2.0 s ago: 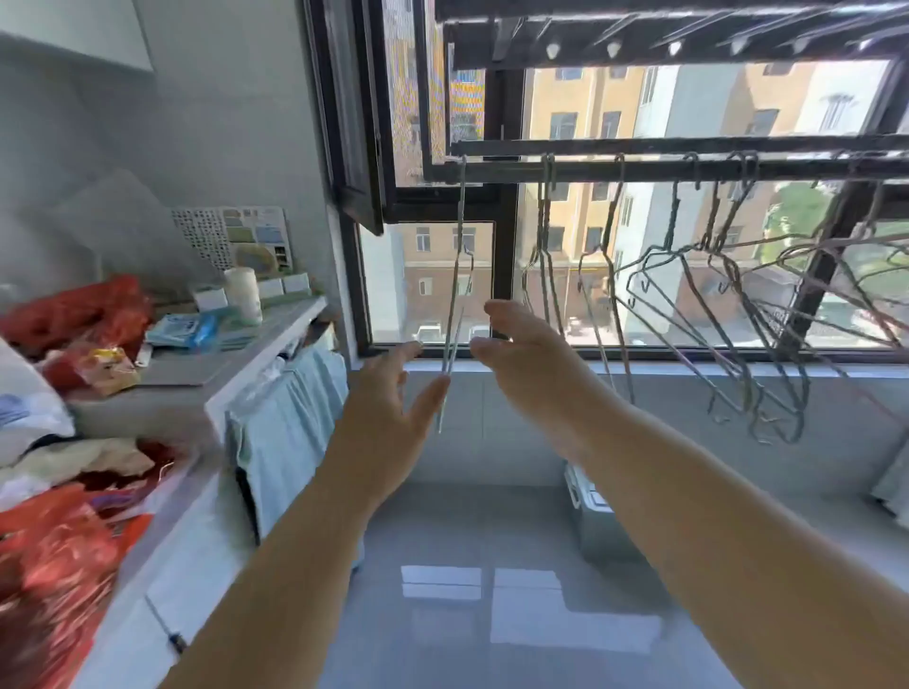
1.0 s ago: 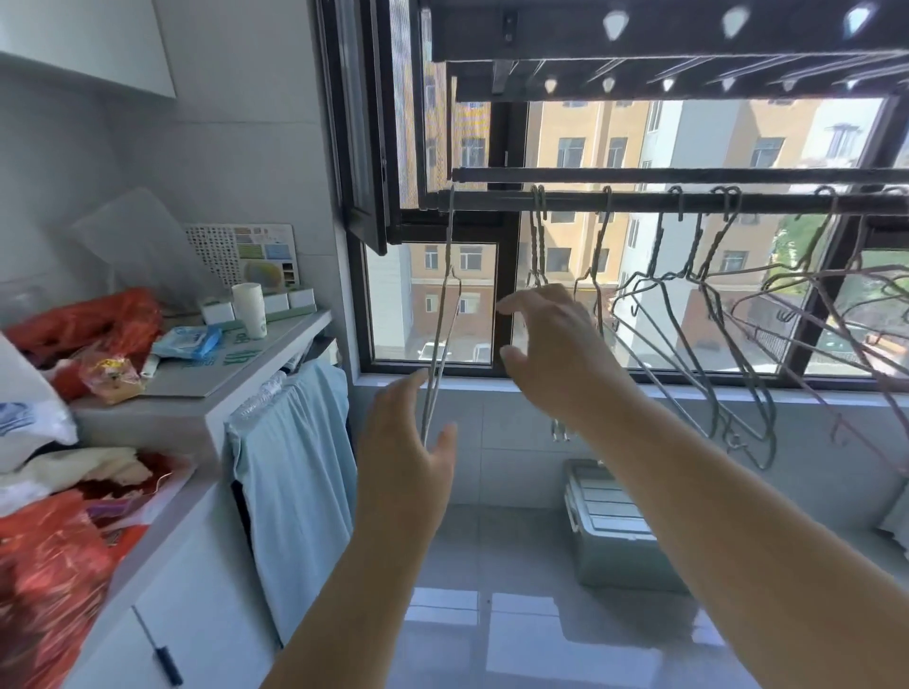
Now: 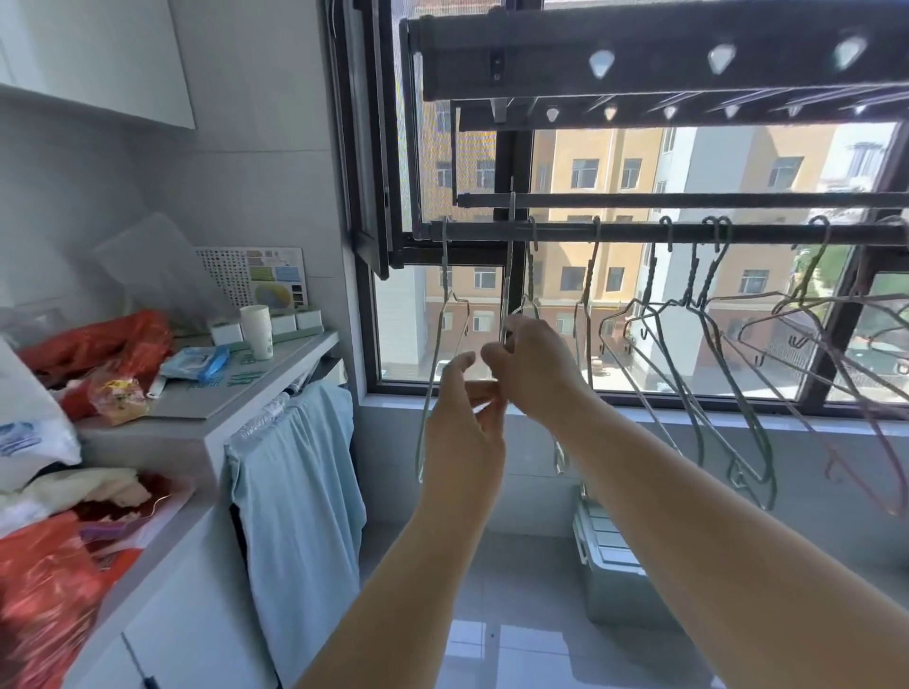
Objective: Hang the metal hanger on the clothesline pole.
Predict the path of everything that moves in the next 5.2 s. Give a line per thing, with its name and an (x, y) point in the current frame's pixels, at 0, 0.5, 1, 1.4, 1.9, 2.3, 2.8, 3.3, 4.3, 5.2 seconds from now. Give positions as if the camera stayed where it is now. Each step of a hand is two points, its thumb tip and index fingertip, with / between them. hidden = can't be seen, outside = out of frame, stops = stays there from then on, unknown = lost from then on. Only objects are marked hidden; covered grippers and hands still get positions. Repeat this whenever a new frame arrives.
pale green metal hanger: (507, 310) (458, 473) (526, 621) (521, 599) (474, 565) (502, 502) (514, 346) (488, 354) (469, 369) (469, 369)
pale green metal hanger: (540, 313) (540, 313) (540, 313) (540, 313) (540, 313) (540, 313) (540, 313) (540, 313) (562, 342) (574, 615)
left hand: (500, 389)/(483, 349) (521, 510)/(468, 438) (441, 581)/(439, 565) (442, 597)/(453, 616) (462, 588)/(480, 561) (499, 507)/(519, 491) (518, 363)/(515, 339) (496, 389)/(491, 363) (538, 331)/(549, 337) (497, 535)/(504, 543)
right hand: (492, 342)/(499, 345) (514, 450)/(501, 428) (708, 619)/(672, 606) (716, 645)/(724, 605) outside/(479, 650) (498, 679)/(519, 585) (493, 458)/(487, 406) (502, 460)/(491, 422) (540, 330)/(536, 345) (696, 610)/(680, 608)

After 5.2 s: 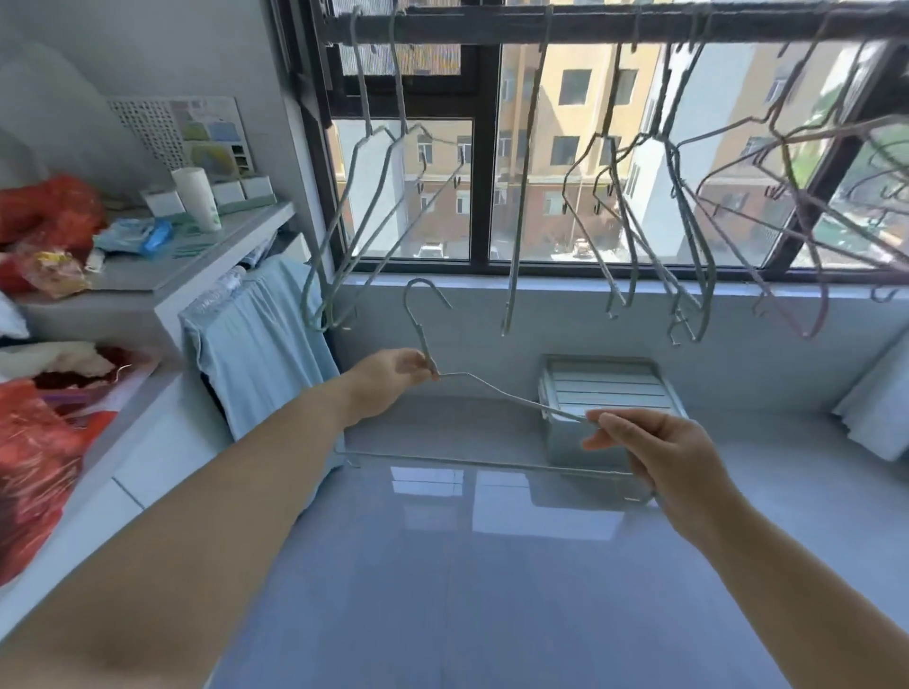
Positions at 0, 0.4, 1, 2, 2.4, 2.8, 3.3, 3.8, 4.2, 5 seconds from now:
pale green metal hanger: (483, 422) (435, 427) (449, 386) (474, 158) (457, 184) (487, 198) stops
pale green metal hanger: (520, 213) (520, 213) (520, 213) (520, 213) (520, 213) (527, 189) (557, 180) (537, 187) (536, 201) (545, 204)
pale green metal hanger: (599, 220) (599, 220) (599, 220) (599, 220) (599, 220) (599, 220) (599, 220) (599, 220) (599, 220) (597, 156)
left hand: (432, 372)/(440, 380) (424, 392)/(424, 403) (453, 351)/(456, 335) (480, 154)/(473, 144) (459, 200)/(438, 169) (533, 220)/(529, 206) (561, 214)/(571, 200) (541, 221)/(544, 209) (545, 225)/(515, 180) (641, 171)/(611, 161)
right hand: (600, 418)/(586, 418) (585, 471)/(575, 437) (432, 517)/(420, 482) (444, 203)/(437, 188) (494, 208)/(495, 179) (500, 279)/(496, 254) (542, 260)/(523, 230) (528, 269)/(509, 232) (593, 230)/(588, 179) (635, 176)/(616, 159)

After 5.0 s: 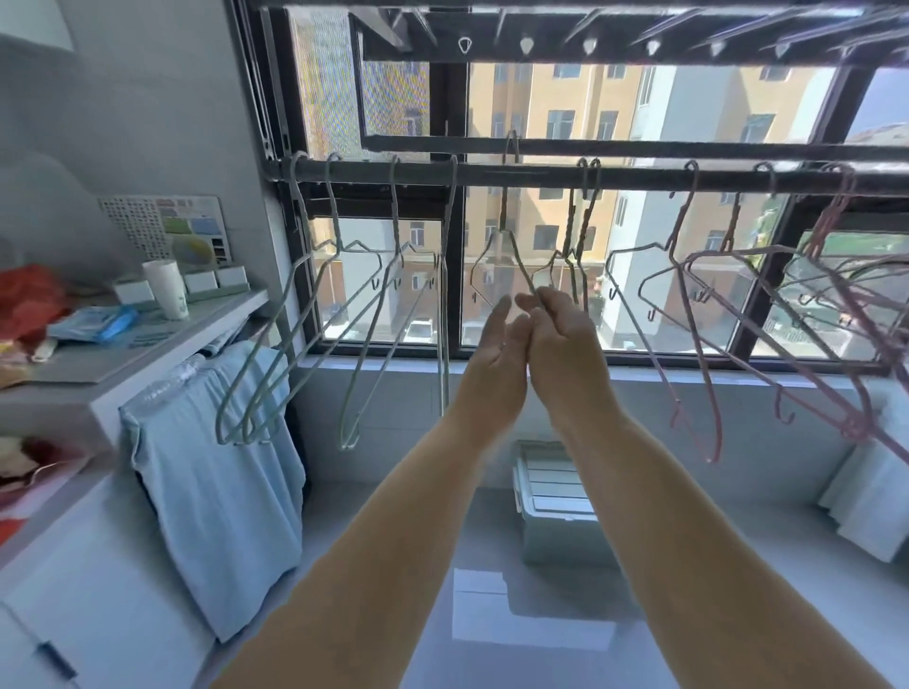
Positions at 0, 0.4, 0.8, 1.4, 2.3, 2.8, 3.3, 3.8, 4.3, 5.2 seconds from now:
pale green metal hanger: (507, 284) (507, 382) (531, 526) (477, 541) (511, 429) (523, 307) (490, 345) (506, 307) stops
pale green metal hanger: (561, 281) (561, 281) (561, 281) (561, 281) (561, 281) (561, 281) (561, 281) (572, 323) (548, 288) (544, 574)
left hand: (532, 310)/(515, 293) (514, 426)/(488, 398) (462, 490)/(441, 436) (423, 552)/(434, 562) (530, 443)/(530, 419) (535, 312)/(545, 297) (502, 339)/(492, 302) (600, 356)/(597, 337) (569, 290)/(573, 276) (485, 482)/(462, 438)
right hand: (534, 309)/(520, 290) (514, 385)/(503, 383) (613, 535)/(599, 529) (627, 620)/(631, 573) (523, 562)/(511, 587) (520, 396)/(512, 430) (533, 413)/(546, 377) (599, 361)/(589, 359) (567, 297)/(549, 304) (641, 609)/(609, 583)

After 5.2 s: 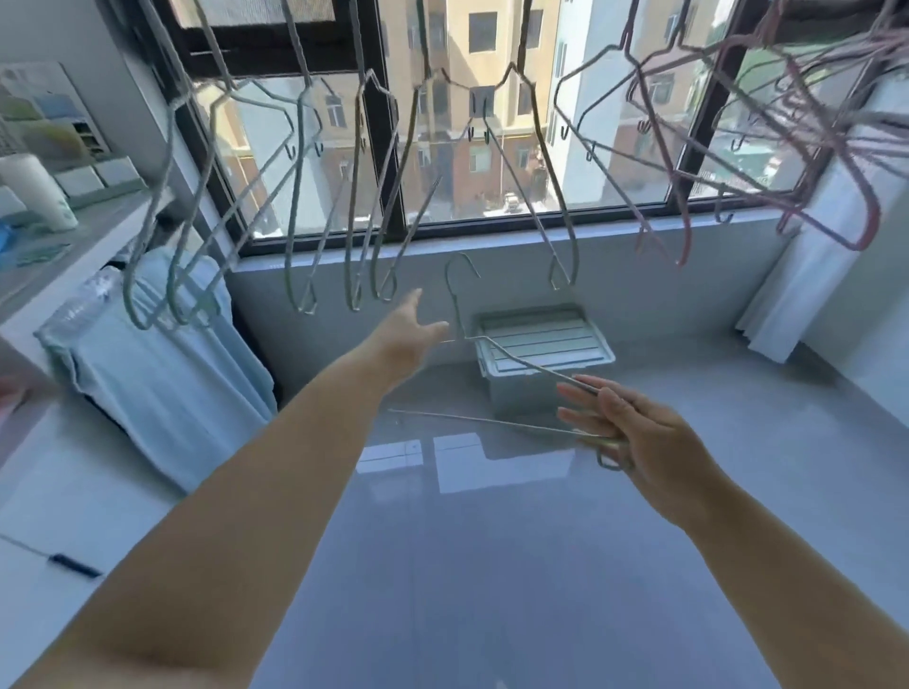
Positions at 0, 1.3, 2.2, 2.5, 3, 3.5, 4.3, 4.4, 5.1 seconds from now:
pale green metal hanger: (511, 386) (475, 348) (493, 145) (480, 151) (512, 158) (517, 171) (536, 154) (536, 154) (516, 145)
pale green metal hanger: (528, 178) (528, 178) (528, 178) (528, 178) (528, 178) (543, 167) (585, 142) (583, 148) (594, 157)
left hand: (448, 323)/(420, 289) (469, 333)/(496, 325) (504, 129)/(498, 105) (489, 138)/(487, 114) (523, 137)/(511, 121) (536, 173)/(521, 120) (650, 150)/(626, 133) (650, 158)/(622, 132) (562, 177)/(564, 166)
right hand: (596, 393)/(568, 380) (490, 473)/(474, 470) (504, 221)/(490, 233) (493, 208)/(490, 224) (515, 227)/(522, 199) (573, 203)/(554, 206) (626, 173)/(631, 179) (632, 172)/(611, 192) (559, 243)/(543, 182)

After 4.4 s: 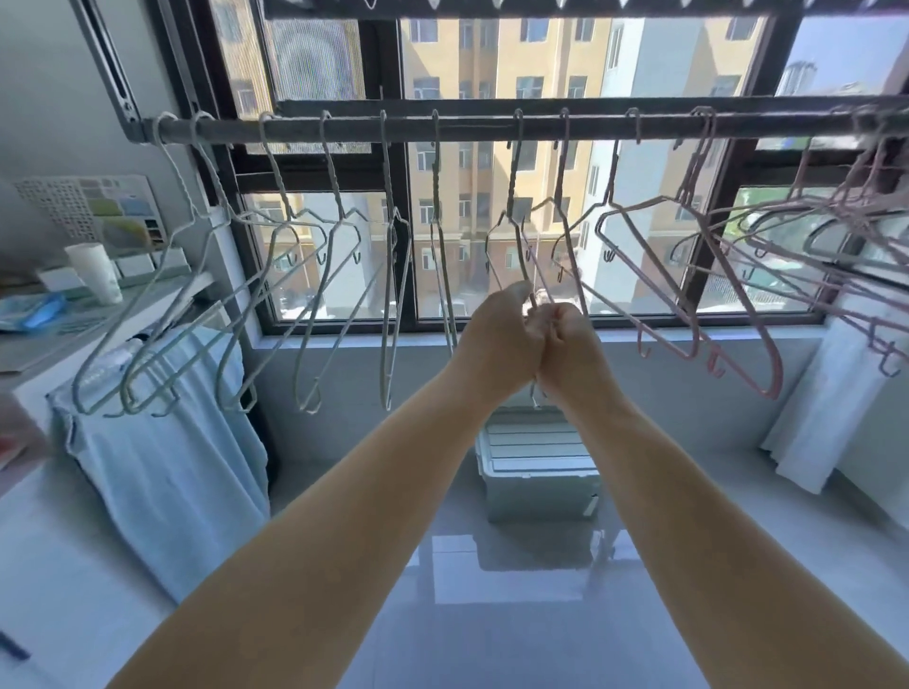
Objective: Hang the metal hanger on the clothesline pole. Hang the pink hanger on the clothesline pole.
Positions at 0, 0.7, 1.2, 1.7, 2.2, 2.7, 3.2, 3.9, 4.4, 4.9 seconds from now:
pink hanger: (629, 280) (629, 280) (629, 280) (629, 280) (629, 280) (629, 280) (629, 280) (617, 304) (665, 451) (644, 503)
left hand: (546, 304)/(531, 278) (474, 312)/(474, 304) (474, 309)/(474, 298) (503, 286)/(477, 229) (605, 302)/(593, 286) (587, 301)/(579, 273) (597, 301)/(578, 251) (645, 380)/(611, 322) (584, 452)/(556, 401) (559, 466)/(576, 479)
right hand: (541, 312)/(524, 328) (470, 370)/(462, 314) (477, 363)/(471, 303) (586, 345)/(600, 306) (592, 340)/(581, 358) (596, 352)/(582, 338) (685, 295)/(697, 259) (646, 301)/(624, 299) (794, 468)/(762, 458) (820, 469)/(793, 459)

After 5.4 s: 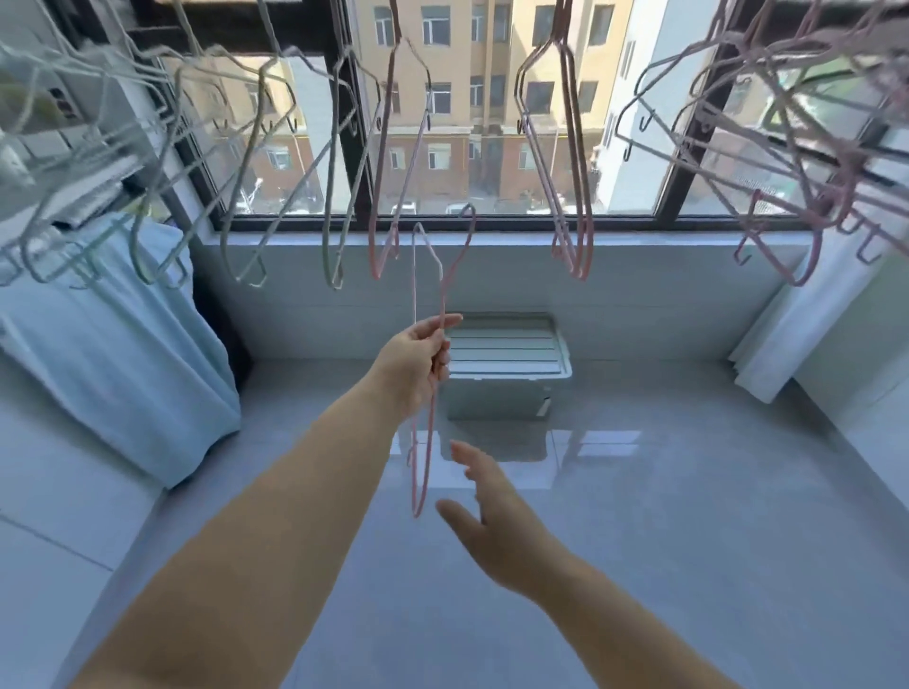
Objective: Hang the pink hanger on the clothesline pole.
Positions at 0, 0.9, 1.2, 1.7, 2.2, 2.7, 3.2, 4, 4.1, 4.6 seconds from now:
pink hanger: (429, 362) (471, 66) (456, 57) (433, 104) stops
pink hanger: (550, 156) (550, 156) (550, 156) (550, 156) (550, 156) (515, 112) (496, 118) (490, 112) stops
pink hanger: (561, 156) (561, 156) (561, 156) (561, 156) (561, 156) (561, 108) (549, 107) (561, 114) (573, 112) (541, 111)
left hand: (439, 337)/(464, 323) (469, 104)/(474, 53) (465, 95)/(474, 63) (459, 151)/(463, 114) (563, 179)/(548, 126) (563, 134)/(580, 128) (525, 142)/(530, 128) (602, 142)/(611, 139) (602, 141)/(617, 135) (578, 147)/(577, 128)
right hand: (440, 495)/(447, 440) (455, 226)/(437, 184) (449, 181)/(423, 148) (451, 218)/(423, 200) (549, 211)/(578, 164) (557, 203)/(561, 180) (497, 205)/(524, 164) (610, 162)/(569, 183) (611, 156)/(571, 172) (580, 163)/(541, 182)

